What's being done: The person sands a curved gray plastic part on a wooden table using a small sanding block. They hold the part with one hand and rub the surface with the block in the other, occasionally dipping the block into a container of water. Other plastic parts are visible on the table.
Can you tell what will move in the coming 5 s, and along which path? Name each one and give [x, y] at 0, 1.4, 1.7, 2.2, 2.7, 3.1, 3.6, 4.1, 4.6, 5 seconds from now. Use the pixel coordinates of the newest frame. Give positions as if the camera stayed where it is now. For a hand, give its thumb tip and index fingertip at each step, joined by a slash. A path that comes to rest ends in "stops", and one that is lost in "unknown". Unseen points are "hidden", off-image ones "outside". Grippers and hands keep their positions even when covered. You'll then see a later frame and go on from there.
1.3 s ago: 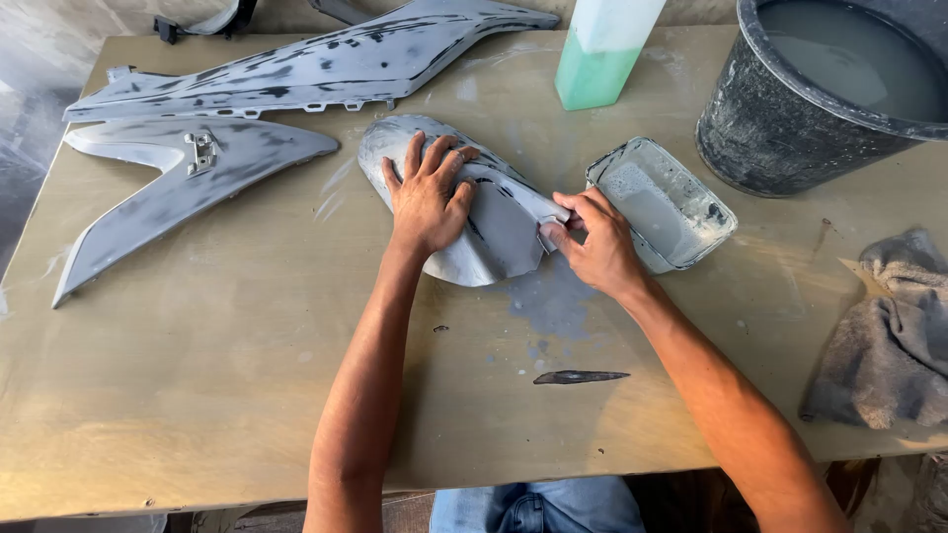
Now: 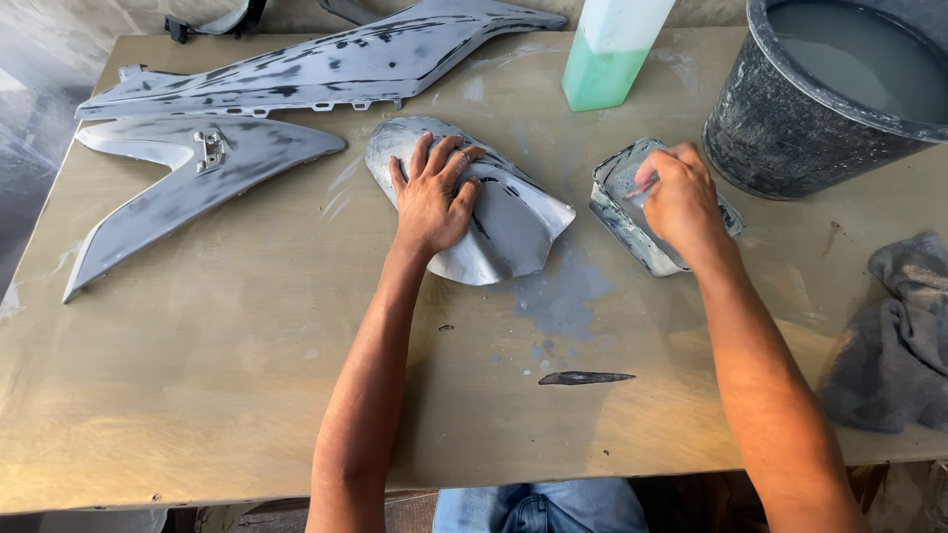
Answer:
small sanding block: [640, 190] [559, 204] [535, 207] [532, 202] [523, 193] [543, 202] [549, 206] [553, 224] [554, 231] [551, 235]
right hand: [658, 189]/[644, 182] [565, 207]/[562, 196] [539, 207]/[554, 192] [535, 202]/[555, 192] [530, 200]/[552, 195] [542, 202]/[553, 194] [552, 204]/[548, 189] [555, 222]/[550, 191] [552, 225]/[575, 201] [554, 231]/[563, 222]

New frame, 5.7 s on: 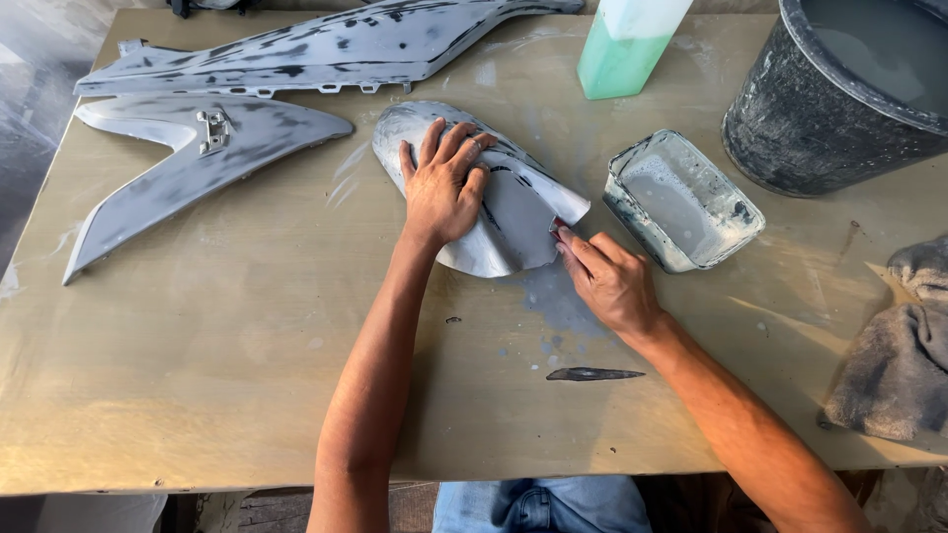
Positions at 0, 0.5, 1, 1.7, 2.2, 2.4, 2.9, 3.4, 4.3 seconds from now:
small sanding block: [560, 230] [558, 216] [562, 220] [551, 209] [548, 222] [541, 206] [548, 215] [549, 212] [557, 225]
right hand: [563, 249]/[560, 235] [552, 272]/[558, 219] [550, 280]/[560, 221] [546, 286]/[546, 211] [543, 299]/[539, 227] [531, 284]/[534, 210] [566, 239]/[540, 219] [538, 277]/[539, 217] [550, 284]/[546, 229]

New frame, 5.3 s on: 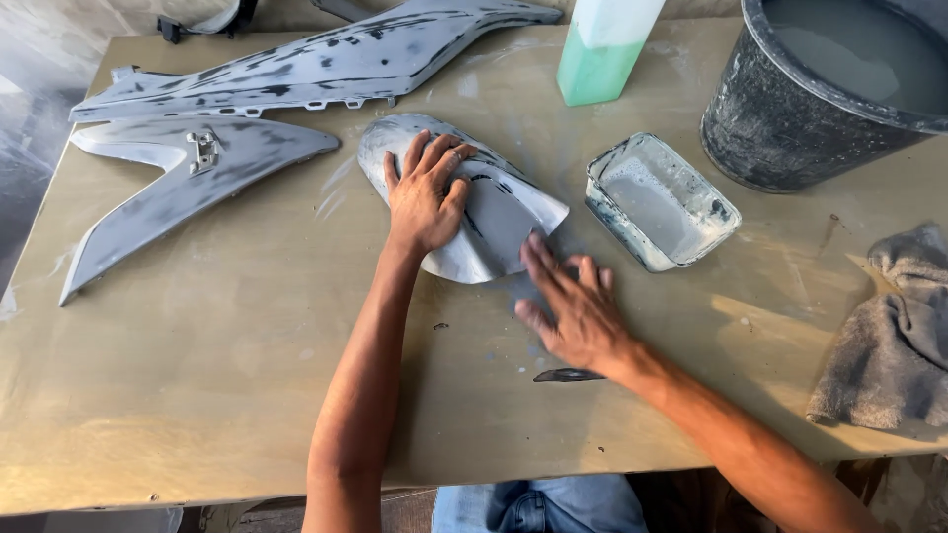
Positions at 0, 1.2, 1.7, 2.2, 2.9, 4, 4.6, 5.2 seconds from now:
small sanding block: [533, 241] [521, 255] [519, 249] [512, 244] [528, 246] [538, 247] [517, 245] [536, 243]
right hand: [518, 301]/[521, 246] [517, 326]/[509, 266] [516, 324]/[506, 261] [504, 319]/[493, 255] [527, 317]/[512, 259] [543, 314]/[525, 261] [521, 311]/[501, 258] [539, 314]/[521, 258]

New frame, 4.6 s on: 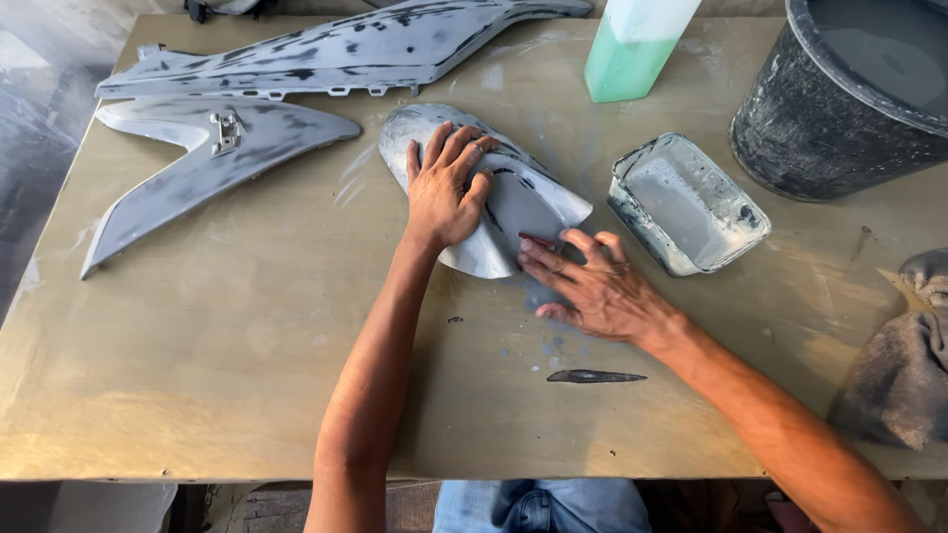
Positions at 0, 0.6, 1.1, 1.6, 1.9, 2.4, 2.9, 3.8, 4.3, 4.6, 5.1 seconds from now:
small sanding block: [535, 243] [554, 241] [533, 241] [542, 239] [531, 241] [543, 241] [559, 241] [546, 245] [529, 242] [556, 242] [531, 237]
left hand: [486, 177]/[499, 144] [486, 174]/[498, 143] [484, 174]/[496, 144] [481, 177]/[498, 143] [480, 179]/[498, 142] [480, 181]/[499, 142] [491, 190]/[499, 147] [524, 295]/[492, 178] [498, 288]/[487, 174] [504, 285]/[490, 175] [507, 283]/[492, 179]
right hand: [536, 311]/[518, 256] [553, 314]/[538, 257] [529, 307]/[514, 252] [544, 306]/[529, 253] [526, 310]/[512, 253] [547, 310]/[527, 255] [564, 306]/[547, 255] [546, 311]/[529, 256] [530, 315]/[511, 257] [559, 311]/[541, 256] [532, 309]/[515, 251]

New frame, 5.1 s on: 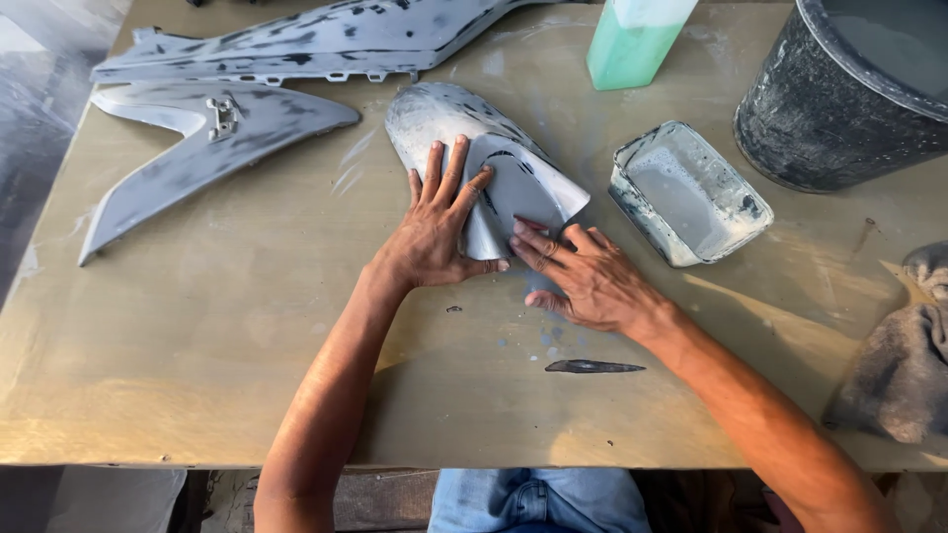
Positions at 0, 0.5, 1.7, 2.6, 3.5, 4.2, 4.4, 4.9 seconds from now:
curved gray plastic fender part: [483, 172] [494, 168] [502, 164] stops
small sanding block: [529, 227] [533, 234] [531, 236] [522, 238] [521, 239] [522, 241] [511, 216] [517, 228]
left hand: [504, 273]/[490, 168] [498, 269]/[500, 190] [510, 261]/[501, 184] stops
right hand: [529, 298]/[512, 241] [538, 306]/[518, 249] [539, 244]/[537, 237] [531, 248]/[527, 249] [531, 247]/[528, 249] [531, 252]/[527, 253] [521, 223]/[517, 225] [524, 230]/[520, 235]

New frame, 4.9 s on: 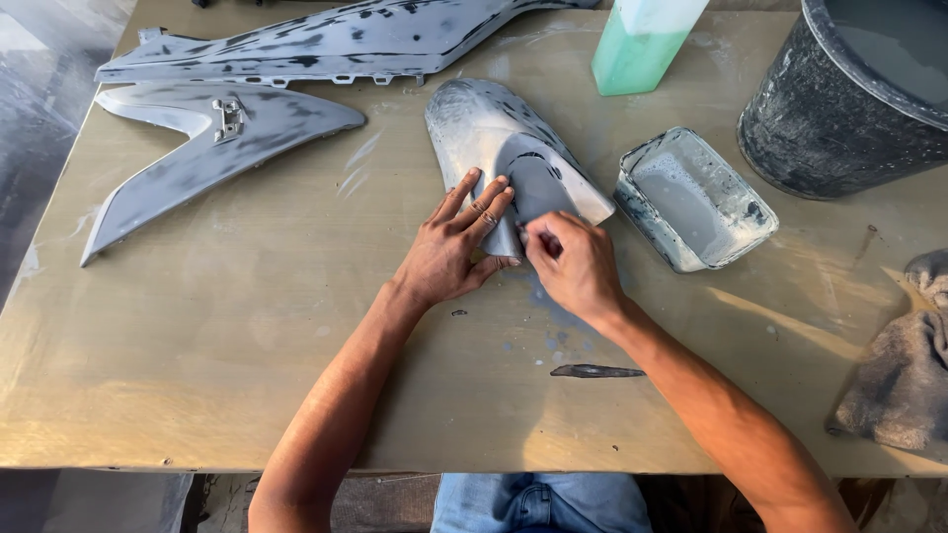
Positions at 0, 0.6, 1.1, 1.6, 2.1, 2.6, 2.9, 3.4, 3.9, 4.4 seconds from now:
small sanding block: [524, 232] [532, 244] [522, 225] [524, 230] [542, 244] [528, 243] [531, 231] [531, 242] [530, 242] [522, 226]
right hand: [532, 235]/[528, 239] [542, 250]/[535, 253] [531, 228]/[529, 233] [533, 234]/[531, 237] [553, 255]/[551, 233] [540, 251]/[524, 243] [539, 238]/[535, 229] [538, 250]/[537, 244] [536, 250]/[534, 244] [530, 229]/[527, 226]

